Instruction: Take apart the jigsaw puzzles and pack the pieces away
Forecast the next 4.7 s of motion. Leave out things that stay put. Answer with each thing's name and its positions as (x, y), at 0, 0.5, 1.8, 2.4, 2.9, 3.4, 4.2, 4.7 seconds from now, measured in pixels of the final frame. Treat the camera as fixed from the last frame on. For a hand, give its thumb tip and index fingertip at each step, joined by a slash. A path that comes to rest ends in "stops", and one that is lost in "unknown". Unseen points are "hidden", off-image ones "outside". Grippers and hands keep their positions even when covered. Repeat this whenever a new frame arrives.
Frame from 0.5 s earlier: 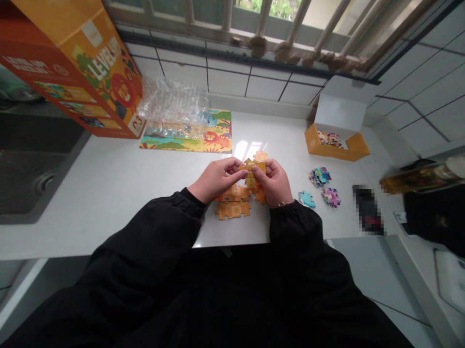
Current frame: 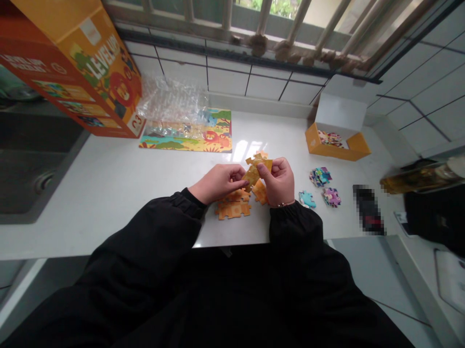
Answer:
stack of orange-backed puzzle pieces: (258, 168) (258, 167) (261, 164) (256, 164) (254, 163) (248, 168) (265, 159) (263, 160)
left hand: (249, 184)/(243, 184) (246, 181)/(245, 180) (253, 180)/(244, 180) (249, 173)/(244, 169) (251, 177)/(246, 154) unknown
right hand: (259, 164)/(269, 168) (260, 164)/(260, 158) (262, 162)/(272, 166) (258, 161)/(263, 159) (255, 160)/(257, 157) (246, 167)/(249, 161) (263, 155)/(265, 156) (260, 156)/(263, 157)

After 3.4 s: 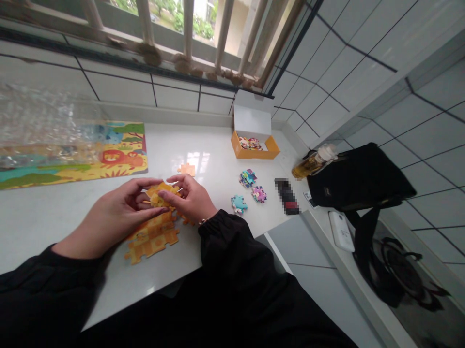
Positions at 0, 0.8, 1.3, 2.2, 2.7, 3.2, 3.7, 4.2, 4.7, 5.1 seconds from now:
stack of orange-backed puzzle pieces: (162, 194) (183, 180) (182, 181) (166, 196) (178, 186) (181, 186) (167, 195) (156, 194) (236, 188) (235, 208)
right hand: (155, 196)/(165, 185) (176, 177)/(185, 175) (174, 179)/(183, 177) (162, 192)/(171, 187) (177, 179)/(185, 178) (182, 176)/(183, 176) (162, 194)/(167, 185) (159, 197)/(162, 190) (232, 191)/(233, 185) (230, 220)/(235, 208)

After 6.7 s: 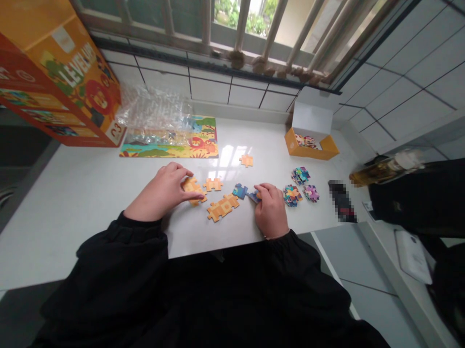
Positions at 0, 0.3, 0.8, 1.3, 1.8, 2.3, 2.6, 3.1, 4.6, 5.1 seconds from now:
joined red-brown puzzle pieces with orange backs: (223, 208) (223, 208) (221, 209) (222, 240) (227, 211) stops
blue puzzle piece with orange back: (240, 191) (240, 191) (240, 191) (240, 191) (240, 191) (240, 191) (240, 191) (240, 191) (256, 199) (257, 199)
purple puzzle piece with orange back: (246, 160) (246, 160) (246, 160) (246, 160) (246, 160) (246, 160) (245, 161) (247, 164) (255, 195) (255, 195)
multicolored puzzle piece with orange back: (214, 185) (214, 185) (214, 185) (214, 185) (214, 185) (214, 185) (213, 186) (205, 179) (211, 175) (196, 177)
teal and purple puzzle piece with orange back: (190, 185) (190, 185) (170, 175) (162, 191) (162, 191) (162, 191) (162, 191) (162, 191) hidden (195, 174)
left hand: (202, 196)/(193, 179) (199, 199)/(190, 182) (180, 175)/(182, 173) (201, 219)/(206, 199) (196, 258)/(212, 248) (210, 196)/(210, 179) (216, 191)/(213, 183) (201, 181)/(212, 180) (213, 180)/(208, 175) (202, 181)/(200, 174)
right hand: (264, 201)/(254, 188) (257, 205)/(243, 197) (219, 241)/(217, 215) (224, 250)/(218, 249) (231, 209)/(236, 189) (230, 212)/(227, 204) (246, 171)/(246, 164) (245, 166)/(248, 154) (254, 205)/(254, 200) (257, 205)/(258, 198)

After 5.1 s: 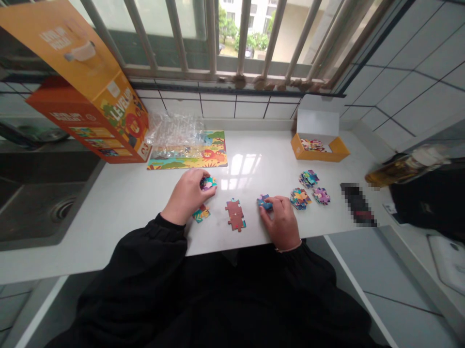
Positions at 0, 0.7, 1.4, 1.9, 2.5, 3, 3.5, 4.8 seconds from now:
joined red-brown puzzle pieces with orange backs: (235, 215) (235, 215) (234, 213) (248, 223) (230, 206) (228, 201) (219, 204) (221, 205)
blue puzzle piece with orange back: (264, 202) (239, 205) (213, 208) (229, 203) (223, 198) hidden hidden hidden
purple puzzle piece with orange back: (263, 199) (237, 202) hidden hidden hidden hidden hidden hidden
multicolored puzzle piece with orange back: (209, 183) (199, 214) hidden hidden hidden hidden hidden hidden
teal and purple puzzle piece with orange back: (207, 181) (199, 213) hidden hidden hidden hidden hidden hidden
left hand: (214, 186)/(212, 180) (201, 223)/(192, 201) (210, 218)/(210, 206) (224, 212)/(224, 199) (223, 216)/(231, 199) (220, 213)/(222, 198) (217, 210)/(220, 202) (218, 212)/(220, 197)
right hand: (264, 208)/(265, 201) (240, 213)/(239, 206) (230, 237)/(229, 221) (262, 237)/(252, 228) (237, 216)/(231, 215) (234, 204)/(227, 198) (224, 205)/(221, 201) (220, 209)/(220, 192)

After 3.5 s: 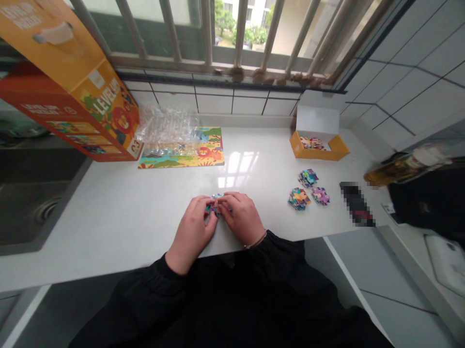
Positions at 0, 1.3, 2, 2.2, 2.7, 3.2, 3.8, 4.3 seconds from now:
clear plastic bag: (169, 126) (169, 126) (169, 126) (169, 126) (169, 126) (164, 129) (207, 161) (240, 191)
joined red-brown puzzle pieces with orange backs: (216, 205) (218, 206) (220, 208) (223, 209) (245, 210) (244, 212) (257, 211) hidden
left hand: (213, 212)/(216, 203) (214, 214)/(216, 199) (219, 219)/(219, 195) (221, 220)/(225, 196) (211, 204)/(212, 194) (199, 115)/(183, 123) (214, 177)/(213, 180) (248, 214)/(252, 212)
right hand: (220, 206)/(218, 202) (216, 210)/(216, 193) (222, 213)/(219, 201) (224, 212)/(221, 204) (243, 214)/(243, 207) (243, 215)/(243, 210) (257, 215)/(257, 207) (245, 214)/(244, 216)

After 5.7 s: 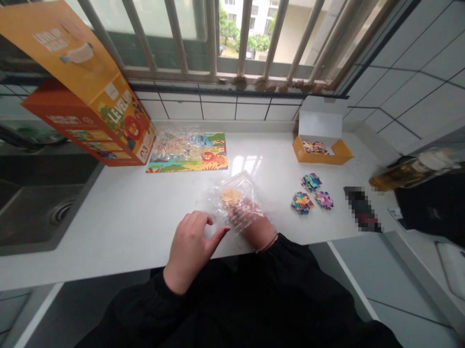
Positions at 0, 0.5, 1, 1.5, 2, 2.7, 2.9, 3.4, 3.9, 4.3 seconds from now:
stack of orange-backed puzzle pieces: (302, 202) (302, 202) (302, 202) (302, 200) (299, 203) (241, 236) (235, 224) (231, 213) (227, 200) (226, 199)
left hand: (227, 228)/(212, 227) (219, 218)/(209, 205) (216, 216)/(207, 204) (216, 217)/(207, 204) (223, 223)/(212, 206) (227, 224)/(227, 225) stops
right hand: (231, 217)/(227, 216) (225, 215)/(229, 202) (269, 220)/(266, 226) (298, 202)/(302, 198) (292, 207)/(295, 203) (244, 234)/(236, 230) (234, 224)/(229, 220) (225, 222)/(224, 206) (231, 221)/(226, 211) (292, 209)/(298, 205)

